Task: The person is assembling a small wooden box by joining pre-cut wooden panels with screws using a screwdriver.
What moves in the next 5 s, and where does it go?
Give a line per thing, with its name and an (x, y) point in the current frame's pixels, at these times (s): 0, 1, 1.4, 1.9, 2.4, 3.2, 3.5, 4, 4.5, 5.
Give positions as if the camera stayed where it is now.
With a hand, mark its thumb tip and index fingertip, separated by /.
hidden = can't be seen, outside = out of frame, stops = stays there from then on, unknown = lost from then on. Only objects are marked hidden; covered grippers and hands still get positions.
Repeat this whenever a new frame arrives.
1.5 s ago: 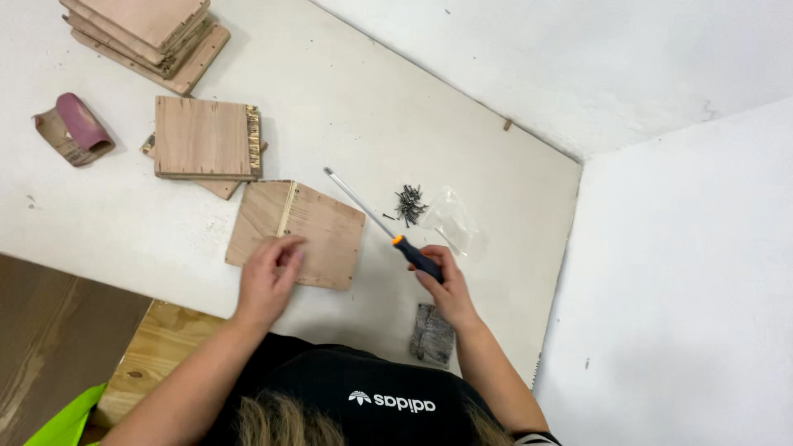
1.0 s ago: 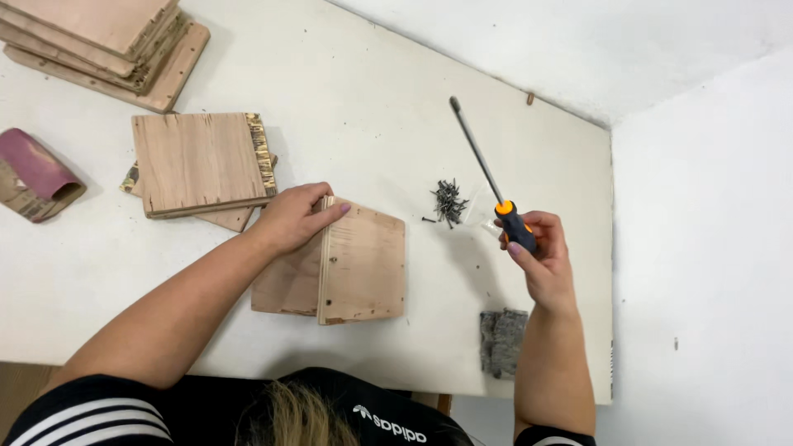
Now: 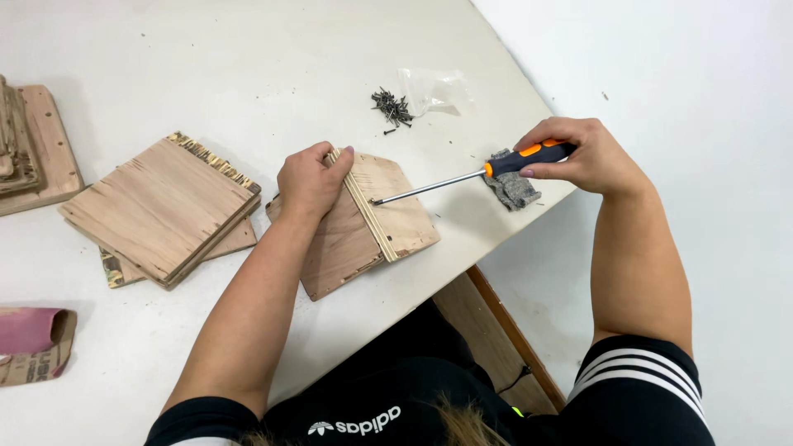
screwdriver with black and orange handle: (483, 171) (500, 140) (510, 120) (509, 112) (499, 113) (488, 124) (484, 123) (448, 130) (407, 158) (407, 158)
L-shaped assembly of two wooden panels: (359, 221) (369, 216) (369, 216) (370, 213) (368, 215) (368, 211) (367, 212) (370, 214) (373, 208) (371, 217)
small black screw: (389, 131) (389, 131) (389, 131) (389, 131) (389, 131) (389, 131) (389, 131) (389, 131) (406, 131) (424, 145)
left hand: (350, 148)/(327, 175) (354, 146)/(332, 171) (355, 147)/(340, 172) (353, 144)/(335, 171) (351, 144)/(336, 170) (349, 141)/(335, 167) (349, 141)/(333, 167) (347, 137)/(341, 164) (339, 134)/(341, 165) (329, 168)/(319, 190)
right hand: (522, 174)/(519, 153) (529, 118)/(532, 124) (538, 115)/(540, 94) (537, 106)/(533, 77) (544, 109)/(534, 72) (527, 118)/(549, 77) (520, 95)/(556, 89) (472, 144)/(478, 138) (408, 131)/(409, 129) (425, 145)/(426, 141)

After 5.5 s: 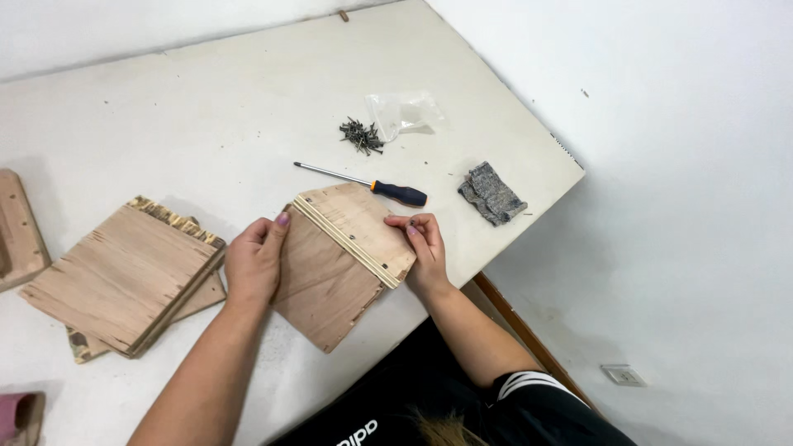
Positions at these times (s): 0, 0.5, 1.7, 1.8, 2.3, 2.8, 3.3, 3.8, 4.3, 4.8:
L-shaped assembly of two wooden panels: (343, 254) (314, 235) (321, 308) (325, 301) (336, 280) (337, 278) (354, 363) (346, 286) (266, 290) (358, 322)
plain wooden panel with drilled holes: hidden hidden (127, 287) (25, 277) (115, 250) (105, 230) (346, 287) (478, 262) (460, 214) (393, 155)
wooden panel with bark edge: (121, 273) (121, 273) (130, 250) (135, 243) (84, 170) stops
small black screw: (411, 224) hidden (389, 197) (406, 191) (399, 181) (420, 183) (398, 334) (513, 281) (508, 227) (428, 145)
left hand: (284, 213)/(285, 239) (283, 264)/(298, 291) (163, 311)/(69, 268) (153, 301)/(77, 258) (160, 293)/(83, 249) (100, 265)/(83, 249) (291, 356)/(276, 327) (370, 207)/(400, 217) (170, 201)/(194, 230) (233, 313)/(277, 264)
right hand: (413, 225)/(411, 227) (456, 197)/(451, 193) (398, 188)/(398, 184) (415, 182)/(414, 178) (404, 177)/(402, 177) (423, 179)/(422, 177) (396, 331)/(398, 323) (512, 280)/(506, 277) (500, 230)/(495, 228) (430, 140)/(425, 138)

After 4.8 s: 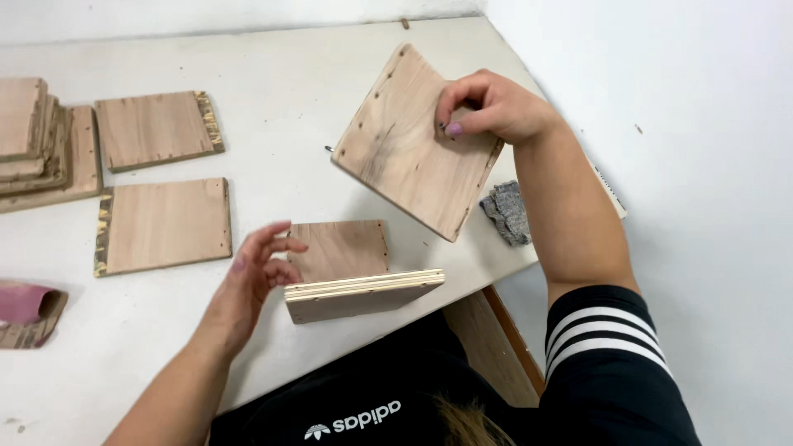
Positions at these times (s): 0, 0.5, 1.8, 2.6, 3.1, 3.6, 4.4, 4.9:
L-shaped assembly of two wooden panels: (353, 275) (353, 275) (368, 260) (365, 271) stops
plain wooden panel with drilled holes: (415, 142) (365, 208) (319, 207) (317, 197) (313, 203) (332, 205) (305, 187) (316, 219)
small black screw: (444, 128) (367, 176) (406, 173) (400, 167) (407, 163) (447, 132) (384, 135) (380, 296)
left hand: (241, 253)/(292, 227) (302, 245)/(305, 213) (320, 268)/(317, 247) (274, 228)/(227, 180) (293, 239)/(235, 186) (305, 239)/(318, 217) (294, 225)/(293, 196) (329, 256)/(318, 229)
right hand: (450, 130)/(446, 128) (373, 177)/(370, 176) (409, 178)/(407, 176) (401, 169)/(401, 170) (408, 163)/(410, 165) (452, 137)/(443, 137) (381, 140)/(378, 137) (380, 302)/(388, 303)

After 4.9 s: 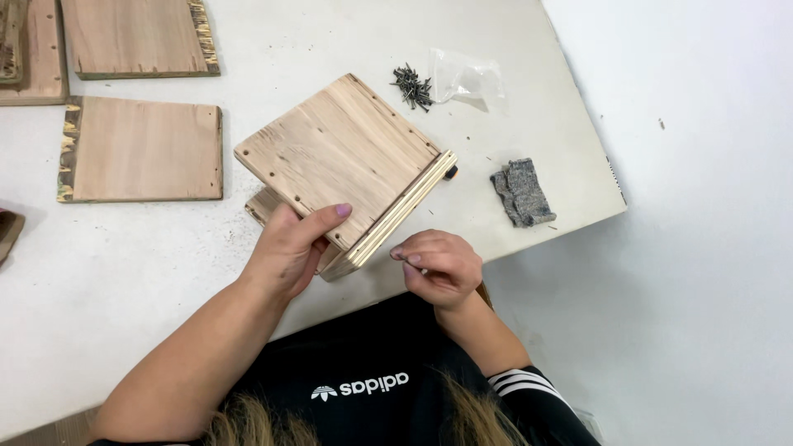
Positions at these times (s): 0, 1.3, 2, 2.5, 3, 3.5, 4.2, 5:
small black screw: (398, 255) (381, 248) stops
small black screw: hidden hidden hidden hidden hidden hidden (418, 84) (438, 188)
right hand: (397, 261)/(407, 263) (377, 258)/(389, 252) (379, 262)/(393, 255) (379, 261)/(392, 255) (377, 260)/(390, 252) (410, 253)/(402, 237) (413, 98)/(414, 95) (445, 130)/(445, 124)

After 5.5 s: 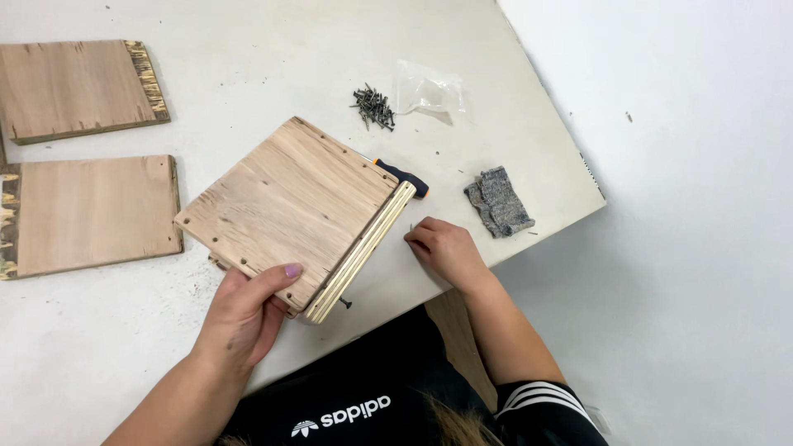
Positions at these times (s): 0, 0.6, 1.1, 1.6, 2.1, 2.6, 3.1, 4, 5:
L-shaped assembly of two wooden panels: (347, 270) (347, 270) (347, 270) (357, 273) (362, 279) (363, 279) (361, 281) (354, 285) (337, 248)
plain wooden panel with drilled holes: (287, 212) (289, 213) (290, 214) (292, 212) (299, 221) (298, 222) (292, 220) (291, 221) (256, 188)
small black screw: (346, 302) (346, 302) (346, 302) (346, 302) (346, 302) (346, 302) (346, 302) (350, 314) (349, 264)
small black screw: (410, 230) (425, 220) (403, 226) (405, 218) (407, 221) (400, 220) (395, 219) hidden hidden
left hand: (297, 267)/(291, 222) (309, 266)/(300, 231) (311, 270)/(303, 236) (314, 272)/(308, 240) (303, 275)/(301, 231) (310, 275)/(314, 240) (302, 278)/(300, 231) (315, 277)/(306, 231) (307, 244)/(290, 214)
right hand: (411, 241)/(408, 241) (428, 226)/(437, 219) (416, 232)/(418, 226) (418, 216)/(415, 177) (425, 221)/(409, 177) (420, 218)/(405, 179) (417, 220)/(406, 180) (345, 323)/(355, 304) (350, 267)/(347, 259)

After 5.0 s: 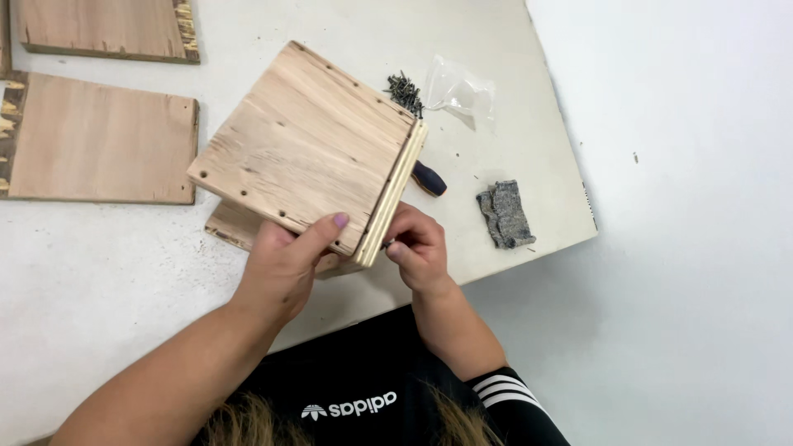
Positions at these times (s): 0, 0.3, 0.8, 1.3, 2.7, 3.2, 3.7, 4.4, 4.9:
screwdriver with black and orange handle: (421, 173) (421, 173) (414, 158) (509, 268) (499, 278) (482, 287) (497, 284) (486, 286) (488, 281)
left hand: (351, 215)/(326, 183) (344, 207)/(324, 180) (337, 211)/(328, 183) (346, 213)/(333, 196) (347, 206)/(329, 190) (351, 206)/(332, 190) (350, 206)/(335, 191) (346, 210)/(333, 195) (346, 213)/(333, 200)
right hand: (386, 247)/(379, 239) (425, 213)/(393, 207) (425, 182)/(427, 167) (513, 284)/(523, 261) (506, 289)/(510, 271) (500, 304)/(490, 293) (510, 291)/(534, 285) (509, 313)/(522, 283) (538, 273)/(516, 283)

